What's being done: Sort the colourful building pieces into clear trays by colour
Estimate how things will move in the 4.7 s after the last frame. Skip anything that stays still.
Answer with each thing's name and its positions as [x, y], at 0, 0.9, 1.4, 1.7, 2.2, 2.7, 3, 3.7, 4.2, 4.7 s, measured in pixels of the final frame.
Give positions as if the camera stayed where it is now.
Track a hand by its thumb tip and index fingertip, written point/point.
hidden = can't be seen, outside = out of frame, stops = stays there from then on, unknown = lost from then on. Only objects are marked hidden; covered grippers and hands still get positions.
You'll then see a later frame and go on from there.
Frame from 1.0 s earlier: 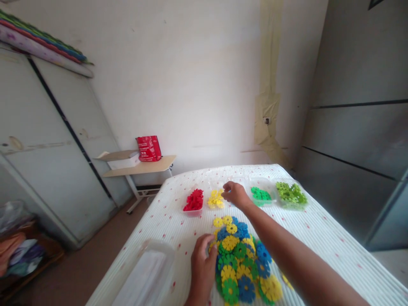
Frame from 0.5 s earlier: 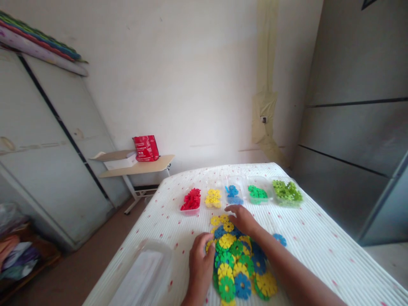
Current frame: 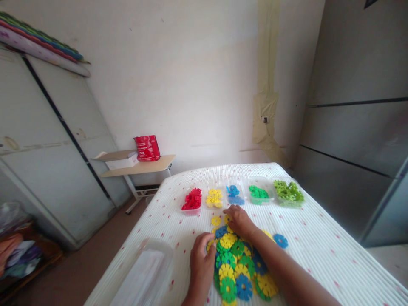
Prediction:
yellow flower-shaped piece: [229, 229] [233, 229] [234, 225] [222, 201] hidden hidden hidden hidden hidden hidden
yellow flower-shaped piece: [227, 241] [227, 241] [227, 241] [227, 241] [227, 241] [227, 241] [227, 241] [223, 239] [221, 232] [218, 192]
right hand: [231, 222]/[223, 214] [240, 232]/[231, 227] [239, 230]/[237, 225] [224, 203]/[224, 201] [218, 219]/[213, 217] [223, 218]/[219, 219] [230, 238]/[227, 239] [228, 243]/[225, 239] [231, 236]/[227, 237] [221, 195]/[220, 192]

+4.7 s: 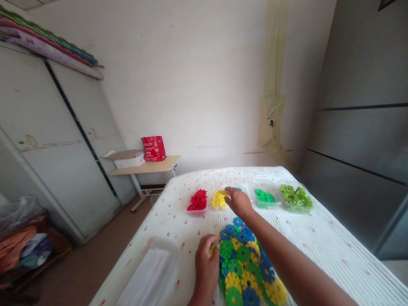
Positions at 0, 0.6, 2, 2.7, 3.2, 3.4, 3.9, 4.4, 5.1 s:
right hand: [227, 198]/[226, 194] [256, 223]/[245, 221] [241, 227]/[237, 220] [247, 223]/[243, 222] [251, 233]/[244, 228] [250, 237]/[241, 230] [251, 231]/[247, 227] [254, 201]/[251, 200] [238, 225]/[230, 219]

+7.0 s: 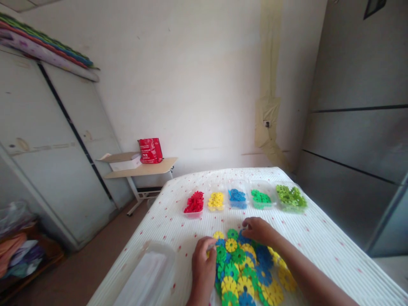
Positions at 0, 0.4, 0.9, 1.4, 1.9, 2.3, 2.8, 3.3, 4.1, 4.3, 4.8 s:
blue flower-shaped piece: [282, 246] [282, 246] [282, 246] [282, 246] [282, 246] [282, 246] [282, 246] [281, 235] hidden hidden hidden
blue flower-shaped piece: [263, 253] [263, 253] [263, 253] [263, 253] [263, 253] [263, 253] [263, 253] [263, 253] [268, 259] [269, 259] [265, 238]
right hand: [246, 233]/[243, 229] [249, 233]/[244, 228] [251, 241]/[243, 235] [251, 245]/[242, 234] [253, 238]/[246, 231] [252, 198]/[250, 191] [289, 243]/[281, 236] [285, 239]/[280, 235] [277, 264]/[268, 256] [281, 263]/[277, 259] [269, 245]/[275, 240]

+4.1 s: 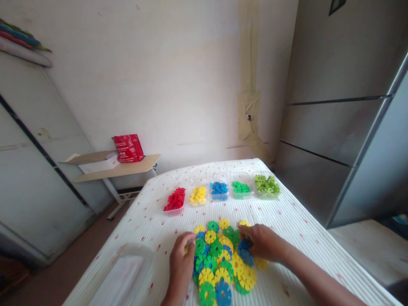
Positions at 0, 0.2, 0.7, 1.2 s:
blue flower-shaped piece: [244, 245] [245, 244] [241, 226] hidden
right hand: [251, 248]/[244, 243] [255, 247]/[252, 244] [244, 233]/[249, 227] [228, 182]/[229, 178]

